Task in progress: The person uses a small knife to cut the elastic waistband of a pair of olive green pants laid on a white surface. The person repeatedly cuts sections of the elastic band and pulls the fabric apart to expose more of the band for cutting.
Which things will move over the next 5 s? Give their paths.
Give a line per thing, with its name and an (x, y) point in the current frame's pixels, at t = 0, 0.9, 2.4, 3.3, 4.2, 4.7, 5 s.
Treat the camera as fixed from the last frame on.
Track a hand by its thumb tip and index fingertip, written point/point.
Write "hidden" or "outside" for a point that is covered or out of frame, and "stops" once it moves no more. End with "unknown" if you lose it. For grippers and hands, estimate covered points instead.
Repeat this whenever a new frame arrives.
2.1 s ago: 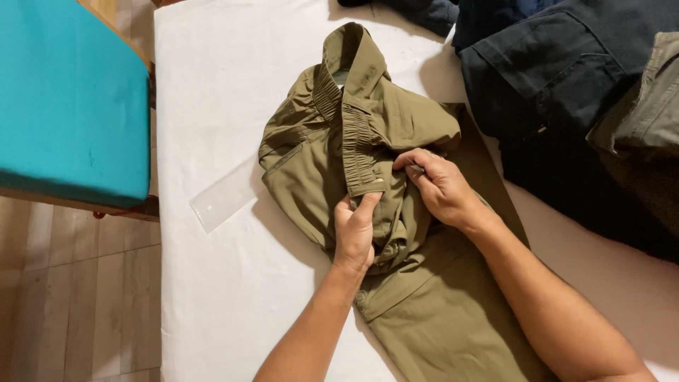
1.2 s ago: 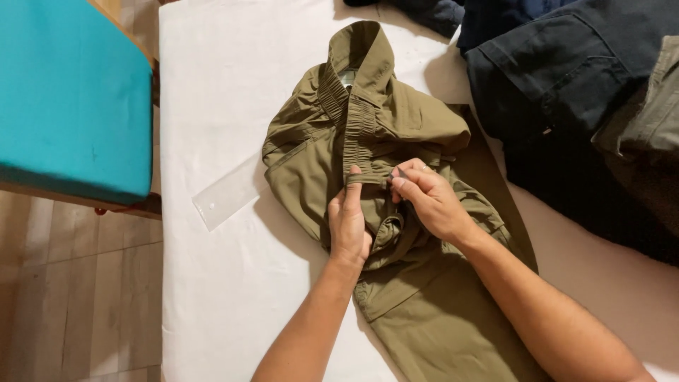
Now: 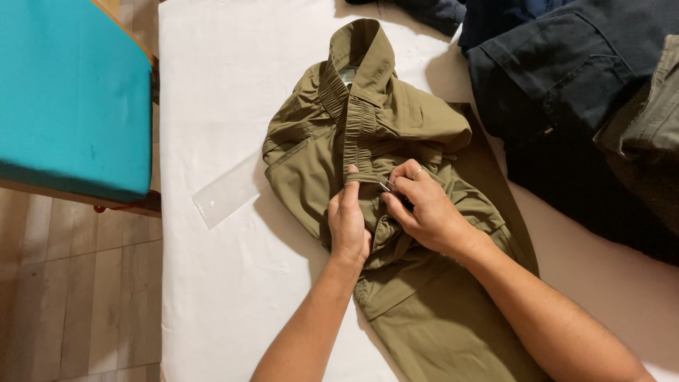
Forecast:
left hand: (354, 163)/(368, 170) (359, 163)/(372, 170) (357, 165)/(377, 177) stops

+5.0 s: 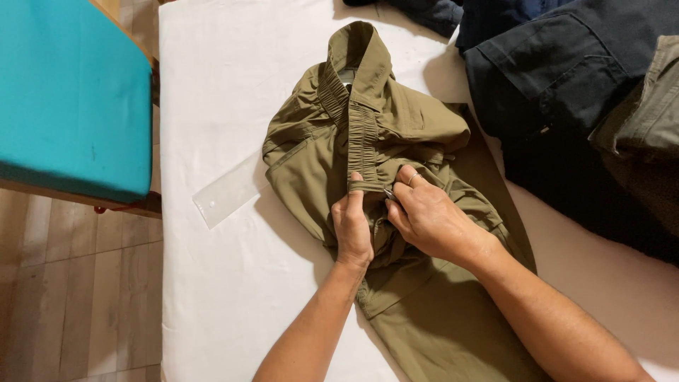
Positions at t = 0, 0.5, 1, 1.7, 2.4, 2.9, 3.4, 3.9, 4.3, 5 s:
small black-handled cutting tool: (393, 196) (392, 196) (392, 194) (393, 198) (396, 196) (396, 196) (417, 177) (417, 209) (423, 190) (423, 214)
left hand: (361, 170)/(380, 180) (362, 174)/(378, 185) (366, 177)/(380, 188) (361, 176)/(379, 191) (374, 177)/(383, 205) (376, 172)/(380, 207) (352, 164)/(372, 171) (353, 168)/(363, 169) (366, 173)/(377, 173) (362, 172)/(379, 180)
right hand: (385, 206)/(405, 208) (386, 204)/(403, 207) (387, 204)/(403, 207) (385, 206)/(406, 209) (391, 206)/(408, 208) (393, 208)/(407, 208) (401, 176)/(416, 192) (400, 184)/(400, 193) (401, 181)/(403, 191) (424, 176)/(397, 204)

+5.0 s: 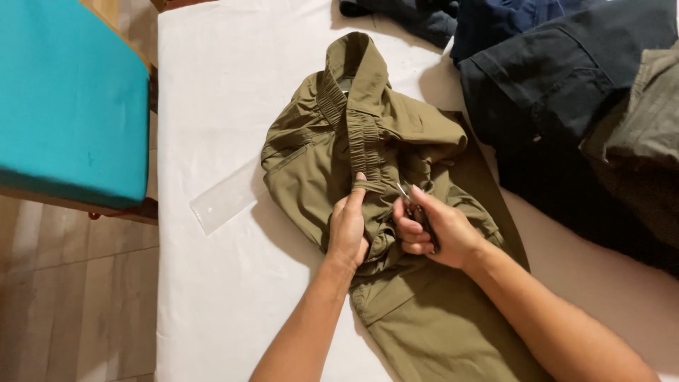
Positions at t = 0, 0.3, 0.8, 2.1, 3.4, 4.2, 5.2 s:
left hand: (359, 175)/(376, 184) (361, 179)/(373, 190) (362, 180)/(373, 193) (362, 186)/(382, 196) (364, 188)/(385, 200) (363, 187)/(383, 200) (366, 177)/(378, 211)
right hand: (420, 180)/(394, 207) (415, 180)/(398, 206) (411, 188)/(402, 217) (408, 193)/(411, 216) stops

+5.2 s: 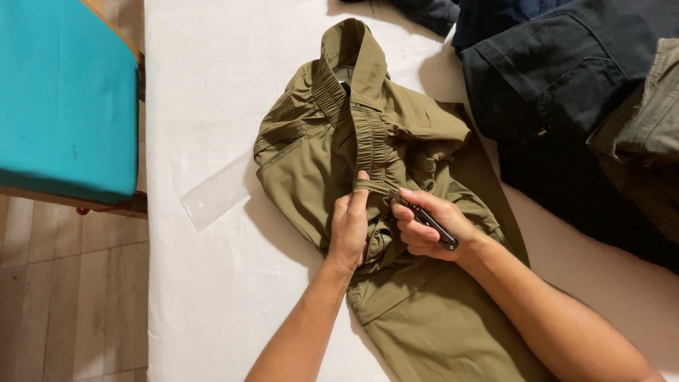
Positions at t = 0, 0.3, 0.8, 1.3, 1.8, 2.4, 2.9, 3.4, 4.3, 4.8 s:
left hand: (364, 173)/(376, 208) (366, 174)/(377, 207) (367, 174)/(381, 201) (365, 173)/(376, 198) (366, 172)/(377, 203) (368, 173)/(378, 202) (359, 177)/(378, 194) (360, 177)/(381, 194) (360, 174)/(380, 197) (362, 167)/(378, 202)

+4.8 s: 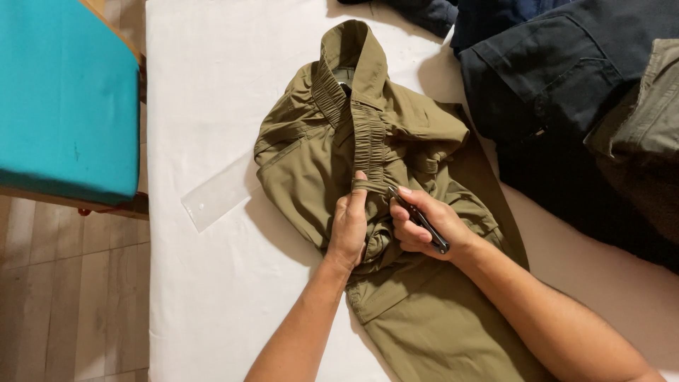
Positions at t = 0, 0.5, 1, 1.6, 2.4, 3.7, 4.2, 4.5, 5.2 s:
small black-handled cutting tool: (419, 219) (422, 219) (429, 212) (427, 183) (418, 187) (417, 189) (412, 205) (414, 207) (407, 212)
left hand: (362, 167)/(378, 202) (363, 175)/(375, 209) (358, 177)/(370, 208) (355, 172)/(374, 168) (363, 161)/(376, 169) (364, 186)/(369, 173) (368, 196)/(372, 178) (363, 192)/(366, 192) (360, 205)/(356, 201)
right hand: (402, 184)/(403, 213) (402, 186)/(407, 212) (416, 176)/(409, 207) (413, 176)/(404, 177) (393, 193)/(397, 201) (394, 190)/(397, 195) (386, 200)/(391, 201) stops

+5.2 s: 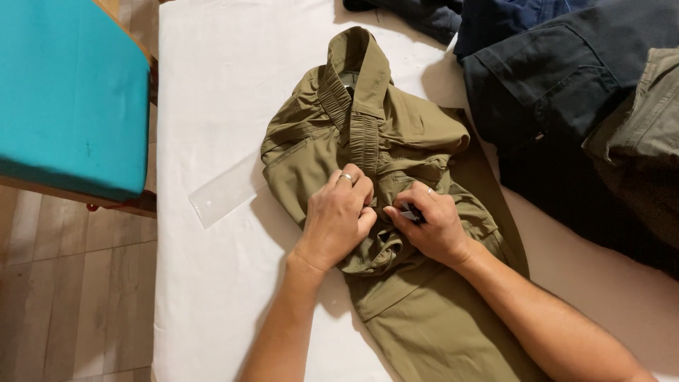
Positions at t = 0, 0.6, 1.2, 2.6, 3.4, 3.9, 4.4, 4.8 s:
small black-handled cutting tool: (411, 214) (405, 210) (441, 175) (409, 215) (424, 211) (408, 219) (428, 192) (416, 228)
left hand: (365, 206)/(361, 202) (369, 211)/(360, 202) (372, 216)/(362, 220) (360, 218)/(356, 214) (371, 215)/(364, 224) (398, 213)/(393, 216) (400, 209)/(401, 205) (388, 202)/(391, 200)
right hand: (389, 206)/(395, 205) (387, 212)/(401, 191) (423, 170)/(419, 150) (389, 209)/(392, 209) (407, 195)/(392, 191) (397, 203)/(392, 213) (413, 192)/(414, 201) (406, 192)/(390, 217)

